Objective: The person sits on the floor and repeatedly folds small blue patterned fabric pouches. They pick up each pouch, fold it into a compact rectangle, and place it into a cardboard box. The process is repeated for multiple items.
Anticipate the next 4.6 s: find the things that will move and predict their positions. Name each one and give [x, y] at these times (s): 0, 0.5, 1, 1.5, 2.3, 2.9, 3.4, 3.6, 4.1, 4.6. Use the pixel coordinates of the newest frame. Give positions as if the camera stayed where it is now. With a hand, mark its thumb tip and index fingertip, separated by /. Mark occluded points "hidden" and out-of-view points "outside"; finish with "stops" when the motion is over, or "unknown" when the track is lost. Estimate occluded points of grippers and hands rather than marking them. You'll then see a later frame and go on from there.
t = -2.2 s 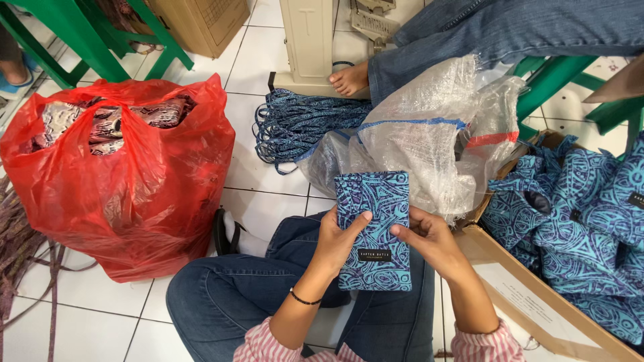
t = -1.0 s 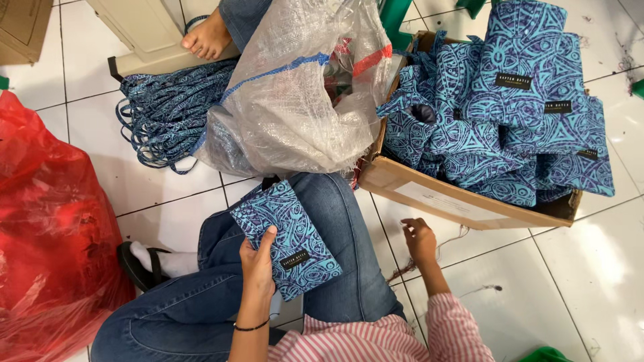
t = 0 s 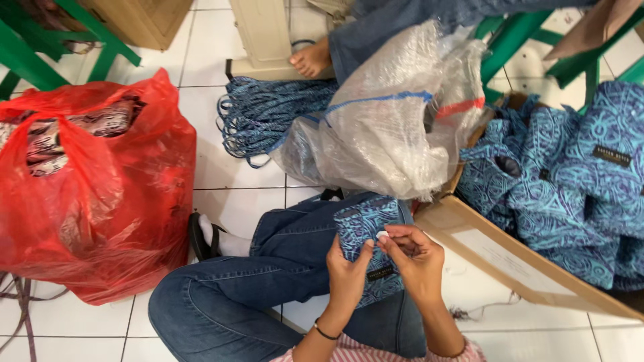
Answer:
blue patterned fabric pouch: [370, 248] [376, 238] [376, 232] [380, 232] [381, 249] [352, 247] [355, 252] [349, 254] [362, 246] [385, 237]
small white chalk piece: [382, 235] [383, 231] [380, 232] [386, 233] [446, 236] hidden hidden hidden [378, 241] [392, 219]
left hand: [371, 240]/[367, 232] [376, 238]/[371, 229] [375, 237]/[370, 229] [380, 236]/[370, 232] [374, 232]/[371, 224] [344, 232]/[342, 225] [346, 239]/[343, 232] [343, 241]/[340, 234] [355, 232]/[351, 225] [384, 224]/[380, 219]
right hand: [385, 240]/[387, 230] [385, 237]/[389, 229] [382, 236]/[385, 232] [388, 236]/[391, 237] [447, 242]/[452, 235] [460, 278]/[459, 273] [448, 267]/[453, 266] [438, 265]/[440, 268] [388, 244]/[385, 235] [394, 220]/[396, 214]

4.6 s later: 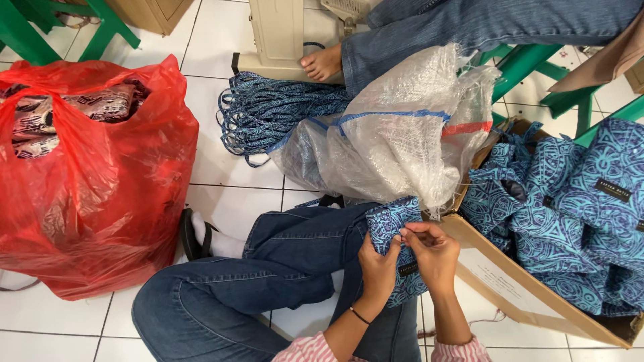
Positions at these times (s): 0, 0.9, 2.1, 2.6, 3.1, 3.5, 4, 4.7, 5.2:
small white chalk piece: [404, 231] [402, 230] [404, 224] [407, 233] [410, 241] [412, 248] [402, 237] [395, 232] hidden
right hand: [406, 233]/[408, 226] [403, 229]/[406, 228] [404, 224]/[406, 224] [433, 234]/[429, 228] [426, 251]/[413, 239] [415, 252]/[417, 239] [403, 243]/[409, 228] [398, 234]/[400, 227] [397, 234]/[396, 226]

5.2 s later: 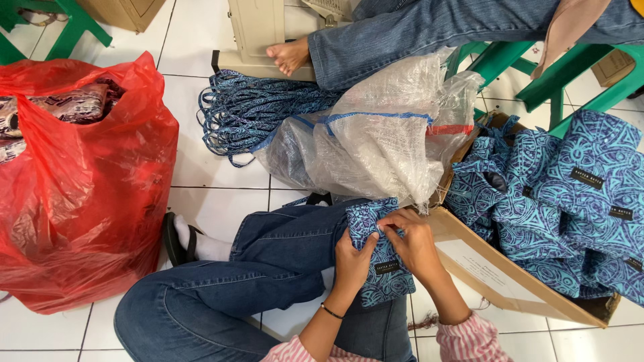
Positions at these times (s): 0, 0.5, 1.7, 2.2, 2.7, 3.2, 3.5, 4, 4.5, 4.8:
small white chalk piece: hidden hidden [422, 244] hidden hidden hidden [378, 226] hidden hidden hidden
right hand: [384, 229]/[382, 222] [382, 230]/[380, 223] [422, 245]/[422, 243] [413, 272]/[414, 265] [424, 267]/[423, 263] [381, 232]/[380, 226] [379, 230]/[379, 218] [375, 230]/[372, 217] [373, 232]/[368, 219] [373, 232]/[367, 220]

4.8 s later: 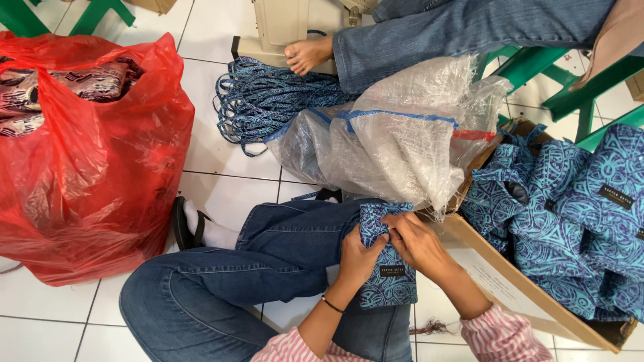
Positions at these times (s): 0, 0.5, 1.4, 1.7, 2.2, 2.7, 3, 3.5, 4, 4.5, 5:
blue patterned fabric pouch: [388, 253] [388, 255] [388, 259] [387, 259] [386, 258] [386, 258] [372, 264] [362, 292] [297, 279] [286, 259] [287, 255]
left hand: [386, 236]/[380, 231] [386, 237]/[382, 232] [378, 232]/[378, 231] [377, 232]/[377, 232] [377, 232]/[377, 234] [377, 232]/[377, 232] [360, 239]/[366, 233] [353, 287]/[349, 259] [281, 264]/[282, 263] [268, 255]/[271, 260] [274, 254]/[273, 258]
right hand: [390, 232]/[385, 219] [391, 232]/[386, 217] [396, 239]/[396, 228] [393, 237]/[391, 226] [392, 237]/[388, 227] [400, 242]/[402, 230] [426, 273]/[425, 265] [387, 251]/[387, 240] [323, 288]/[314, 267] [314, 282]/[349, 220] [304, 286]/[324, 226]

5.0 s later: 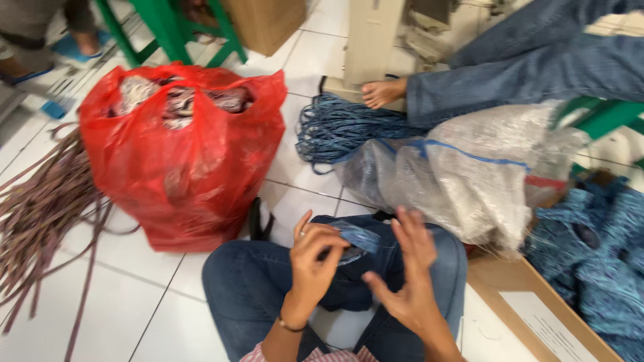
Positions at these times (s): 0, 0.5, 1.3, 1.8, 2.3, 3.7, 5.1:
blue patterned fabric pouch: [352, 246] [551, 317] outside hidden hidden hidden hidden
blue patterned fabric pouch: hidden hidden hidden hidden hidden [439, 182] [56, 208]
translucent woven plastic sack: [461, 173] [461, 173] [461, 173] [436, 184] [450, 188] [449, 181] [444, 156]
left hand: [341, 244]/[341, 246] [379, 237]/[389, 204] [343, 238]/[345, 233] [349, 246]/[348, 237] [396, 185]/[385, 167] [363, 165]/[355, 157] [28, 241]/[41, 190]
right hand: [364, 274]/[391, 222] [577, 330]/[599, 319] unknown

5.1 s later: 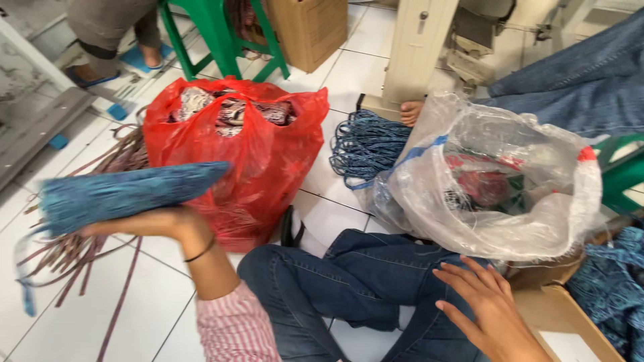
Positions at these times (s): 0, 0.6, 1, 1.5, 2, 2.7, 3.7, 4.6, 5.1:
blue patterned fabric pouch: [131, 193] [389, 301] [435, 309] [459, 323] [459, 331] [446, 322] [446, 280] [449, 245] [435, 221]
left hand: [108, 219]/[121, 176] [357, 259]/[371, 242] [426, 298]/[424, 275] [437, 311]/[440, 285] [439, 306]/[440, 292] [444, 270]/[440, 278] [439, 246]/[431, 239] [432, 253]/[431, 269] [420, 235]/[421, 253]
right hand: [441, 306]/[438, 271] [395, 292]/[397, 265] [441, 317]/[445, 288] [479, 324]/[478, 316] [471, 329]/[477, 324] [481, 283]/[474, 288] [462, 272]/[452, 275] [463, 272]/[484, 260] [425, 282]/[428, 273]

